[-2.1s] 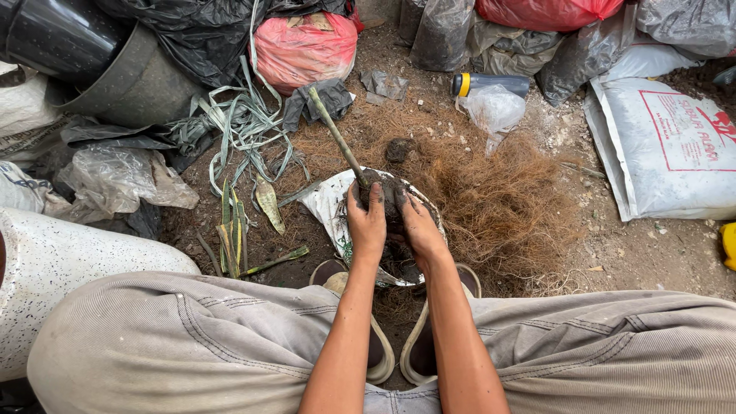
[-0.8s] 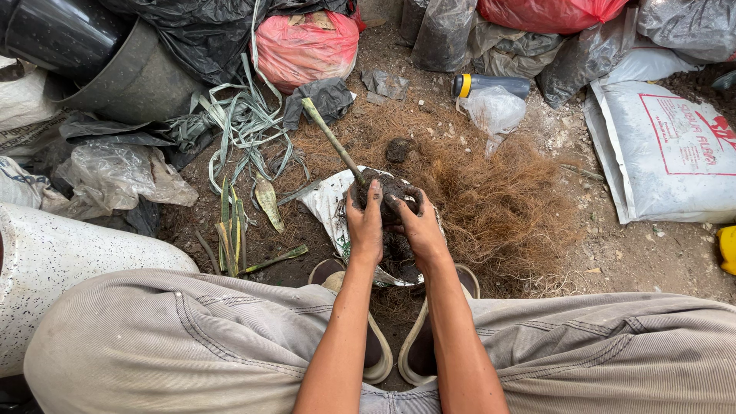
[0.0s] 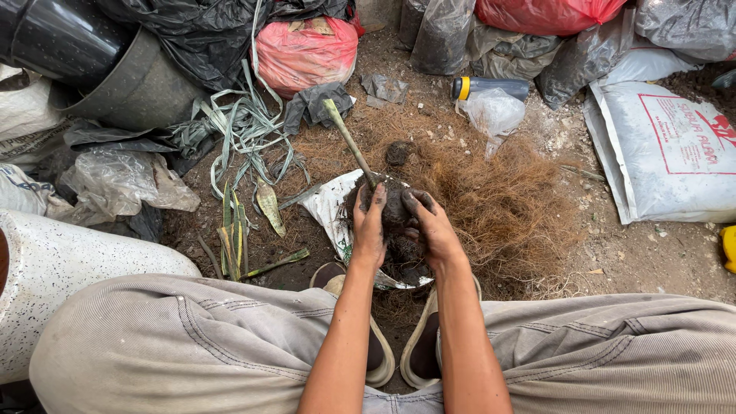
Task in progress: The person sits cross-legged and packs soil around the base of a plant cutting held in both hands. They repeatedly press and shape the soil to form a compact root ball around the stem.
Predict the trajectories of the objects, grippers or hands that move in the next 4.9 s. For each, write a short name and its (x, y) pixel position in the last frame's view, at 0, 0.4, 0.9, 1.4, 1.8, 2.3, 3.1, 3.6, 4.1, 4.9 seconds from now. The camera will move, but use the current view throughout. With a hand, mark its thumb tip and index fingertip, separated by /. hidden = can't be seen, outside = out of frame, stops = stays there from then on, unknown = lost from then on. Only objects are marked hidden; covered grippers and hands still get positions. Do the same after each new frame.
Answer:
plant cutting with soil root ball: (389, 200) (394, 205) (404, 210) (399, 201) (394, 198) (401, 199) (415, 210) (416, 211) (406, 207) (414, 211)
left hand: (378, 186)/(382, 181) (393, 195)/(395, 185) (405, 197)/(406, 185) (393, 190)/(387, 179) (380, 188)/(378, 181) (393, 188)/(384, 180) (394, 192)/(400, 174) (394, 196)/(407, 172) (393, 196)/(398, 188) (388, 186)/(394, 176)
right hand: (409, 195)/(403, 194) (414, 197)/(406, 199) (423, 194)/(412, 195) (412, 196)/(403, 198) (395, 211)/(394, 193) (419, 192)/(403, 192) (442, 188)/(411, 187) (425, 195)/(411, 191) (411, 198)/(399, 201) (426, 196)/(417, 190)

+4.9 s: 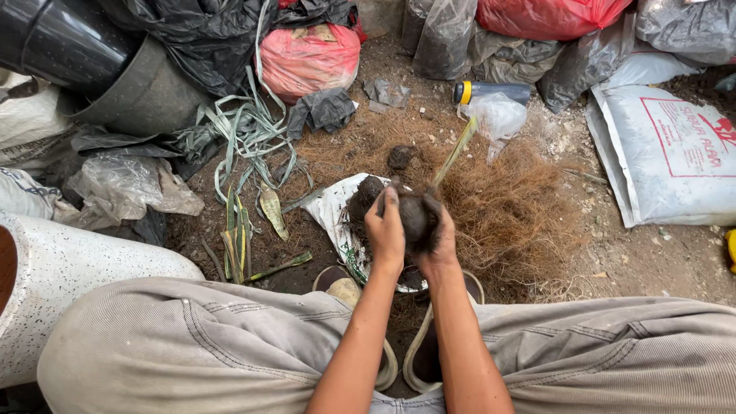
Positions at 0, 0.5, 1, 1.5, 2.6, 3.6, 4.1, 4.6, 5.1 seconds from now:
left hand: (390, 190)/(397, 180) (417, 203)/(415, 184) (430, 210)/(428, 194) (408, 206)/(396, 175) (386, 194)/(388, 188) (401, 199)/(396, 181) (411, 198)/(404, 179) (404, 199)/(391, 182) (385, 191)/(391, 190)
right hand: (429, 200)/(420, 195) (428, 205)/(419, 202) (430, 201)/(421, 197) (440, 195)/(424, 193) (436, 196)/(418, 201) (425, 202)/(413, 200) (423, 198)/(409, 200) stops

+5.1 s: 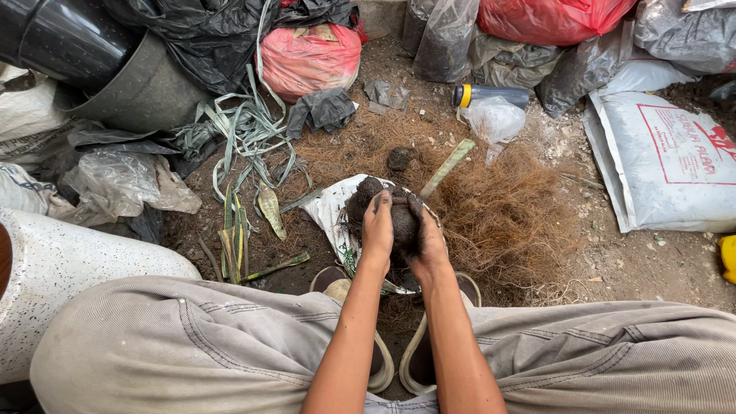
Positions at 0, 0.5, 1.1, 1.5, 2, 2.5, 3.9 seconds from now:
plant cutting with soil root ball: (405, 221) (409, 215) (392, 226) (404, 224) (413, 220) (390, 217) (349, 215)
left hand: (385, 192)/(390, 191) (388, 197)/(389, 184) (340, 209)/(360, 176) (335, 210)/(355, 176) (391, 212)/(401, 184) (363, 198)/(383, 191) (320, 201)/(331, 196)
right hand: (416, 202)/(403, 199) (416, 203)/(402, 202) (404, 203)/(389, 205) (415, 200)/(403, 203) (422, 203)/(413, 202) (409, 200)/(396, 197) (409, 208)/(413, 210)

